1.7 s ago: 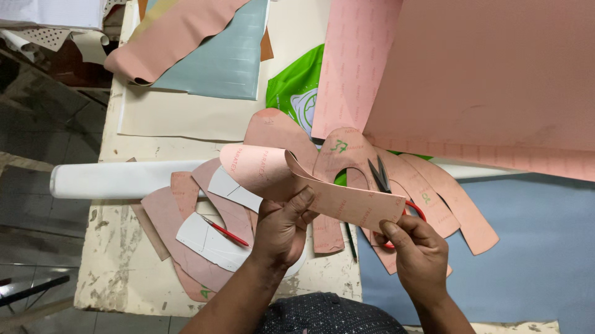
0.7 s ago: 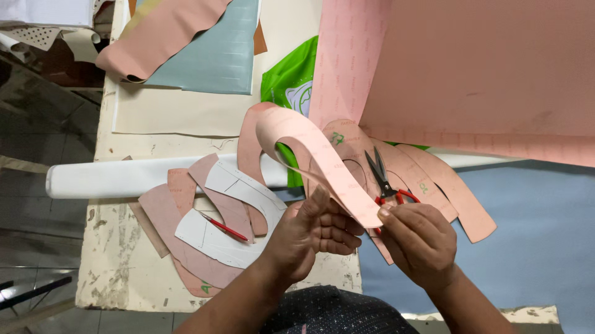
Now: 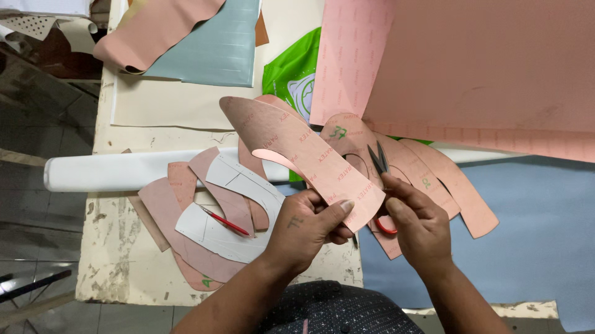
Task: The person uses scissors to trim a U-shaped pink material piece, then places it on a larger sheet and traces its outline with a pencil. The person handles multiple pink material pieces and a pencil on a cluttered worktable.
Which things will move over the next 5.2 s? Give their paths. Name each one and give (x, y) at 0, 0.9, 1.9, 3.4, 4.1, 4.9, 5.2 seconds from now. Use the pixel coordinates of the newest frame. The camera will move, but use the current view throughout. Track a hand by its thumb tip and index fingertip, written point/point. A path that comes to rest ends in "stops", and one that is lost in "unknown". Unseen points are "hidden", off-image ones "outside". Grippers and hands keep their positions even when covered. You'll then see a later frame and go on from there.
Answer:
pink U-shaped piece with red print: (293, 147) (298, 158) (306, 165) (349, 127) (335, 127) (353, 114) (314, 117)
left hand: (347, 203)/(352, 207) (344, 208)/(348, 211) (339, 216)/(346, 215) (337, 197)/(343, 202) (333, 202)/(337, 208) (338, 200)/(344, 214) (344, 226)/(356, 200)
right hand: (393, 204)/(386, 182) (389, 200)/(377, 188) (377, 216)/(367, 210) (370, 211)/(362, 200) (373, 215)/(360, 209) (374, 212)/(367, 212) (368, 235)/(350, 232)

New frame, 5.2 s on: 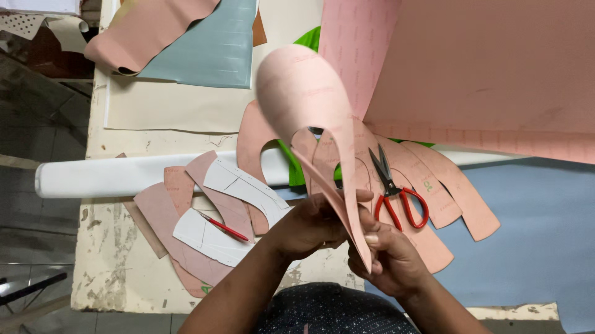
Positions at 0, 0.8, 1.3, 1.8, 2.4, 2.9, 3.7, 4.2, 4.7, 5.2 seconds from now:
pink U-shaped piece with red print: (316, 116) (288, 151) (294, 150) (326, 194) (327, 206) (178, 127) (159, 100) stops
pink U-shaped pattern marked 37: (330, 153) (330, 153) (330, 153) (330, 153) (330, 153) (330, 153) (342, 158) (326, 156) (286, 132) (223, 130)
red-handled scissors: (391, 188) (391, 188) (391, 188) (391, 188) (391, 188) (391, 188) (391, 188) (380, 204) (422, 217) (554, 244)
left hand: (348, 227)/(360, 200) (329, 196)/(331, 190) (335, 203)/(330, 184) (306, 216)/(313, 199) (309, 215)/(315, 205) (173, 141)/(168, 123) (293, 195)/(295, 184) (308, 210)/(314, 192) (260, 192)/(260, 178) (228, 184)/(197, 172)
right hand: (372, 235)/(353, 232) (368, 212)/(360, 206) (363, 218)/(361, 204) (369, 227)/(386, 173) (366, 201)/(359, 195) (334, 217)/(351, 187) (324, 238)/(354, 212) (373, 215)/(395, 195) (391, 221)/(411, 198) (501, 237)/(541, 235)

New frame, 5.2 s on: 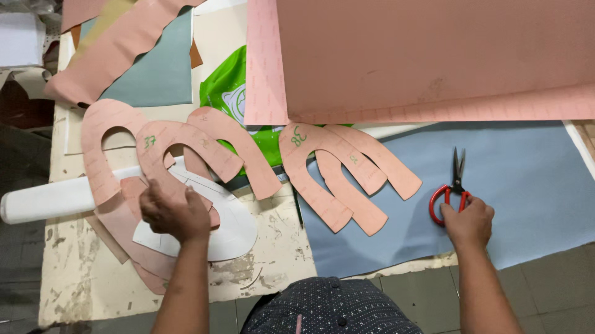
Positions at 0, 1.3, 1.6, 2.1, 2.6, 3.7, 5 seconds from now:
pink U-shaped pattern marked 38: (312, 144) (163, 167) stops
plain pink U-shaped pattern: (372, 150) (372, 150) (372, 150) (349, 146) (317, 175) (351, 187) (328, 173)
red-handled scissors: (456, 187) (429, 181) stops
dark pencil: (298, 209) (298, 209) (300, 185) (358, 191) (377, 205) (411, 144) (359, 154)
large pink sheet: (437, 53) (437, 53) (437, 53) (435, 33) (407, 65) (404, 86) (387, 92)
left hand: (186, 188)/(153, 178) (174, 209)/(170, 205) (227, 180)/(224, 173) (305, 115)/(293, 101) (294, 100)/(290, 107) (305, 183)/(291, 167) (306, 174)/(296, 146)
right hand: (438, 200)/(471, 193) (320, 215)/(320, 198) (308, 204)/(310, 195) (355, 228)/(366, 195) (375, 229)/(363, 205) (417, 164)/(387, 150) (348, 181)/(356, 142)

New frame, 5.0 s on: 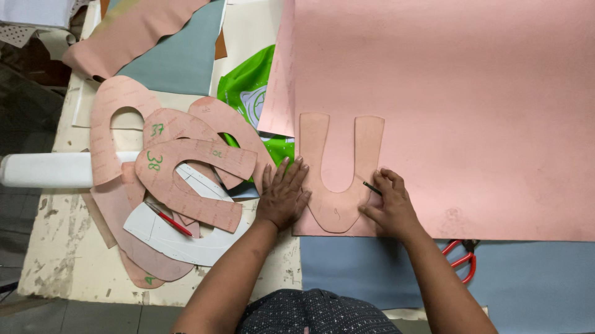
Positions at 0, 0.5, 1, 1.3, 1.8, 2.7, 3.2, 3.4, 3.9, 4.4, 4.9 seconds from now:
left hand: (313, 190)/(308, 159) (305, 184)/(306, 161) (302, 183)/(301, 150) (306, 187)/(298, 151) (305, 188)/(303, 156) (307, 190)/(311, 167) (313, 196)/(311, 167) stops

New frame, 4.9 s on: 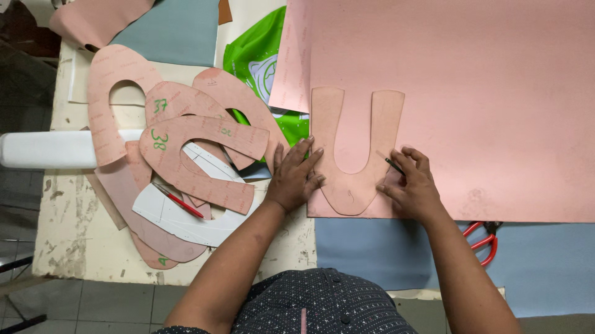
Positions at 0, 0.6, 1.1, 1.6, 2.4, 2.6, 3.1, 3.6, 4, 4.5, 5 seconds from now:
dark pencil: (395, 166) (394, 166) (395, 167) (390, 159) (397, 115) (381, 88) (337, 82) (344, 84) (362, 88) (362, 100) (359, 162)
left hand: (329, 176)/(326, 144) (329, 175)/(326, 143) (329, 175)/(327, 145) (329, 156)/(336, 125) (320, 181)/(333, 115) (325, 167)/(334, 119) (333, 145)/(338, 120) (322, 181)/(335, 125) (323, 188)/(336, 123) (323, 189)/(336, 124) (322, 184)/(335, 125)
right hand: (377, 186)/(391, 148) (377, 183)/(391, 146) (378, 182)/(393, 146) (374, 176)/(390, 143) (390, 102)/(384, 109) (375, 80)/(368, 84) (328, 79)/(327, 83) (333, 85)/(337, 88) (352, 88)/(355, 90) (352, 100)/(353, 98) (351, 164)/(352, 160)

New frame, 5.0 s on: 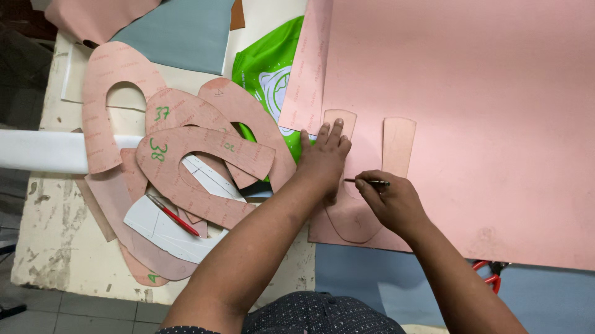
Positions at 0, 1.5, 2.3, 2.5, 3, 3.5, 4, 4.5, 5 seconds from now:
dark pencil: (367, 182) (412, 174) (402, 152) (412, 146) (397, 141) (399, 111) (406, 109) (444, 120) (433, 189)
left hand: (327, 201)/(344, 140) (346, 176)/(386, 154) (343, 177)/(384, 151) (351, 179)/(387, 160) (355, 191)/(386, 168) (349, 191)/(385, 172) (347, 192)/(386, 170) (373, 182)/(385, 171) (352, 213)/(388, 165)
right hand: (359, 184)/(360, 179) (400, 167)/(399, 169) (388, 152)/(394, 155) (399, 142)/(403, 145) (383, 139)/(391, 142) (385, 109)/(391, 113) (393, 105)/(397, 108) (429, 113)/(430, 117) (421, 185)/(423, 183)

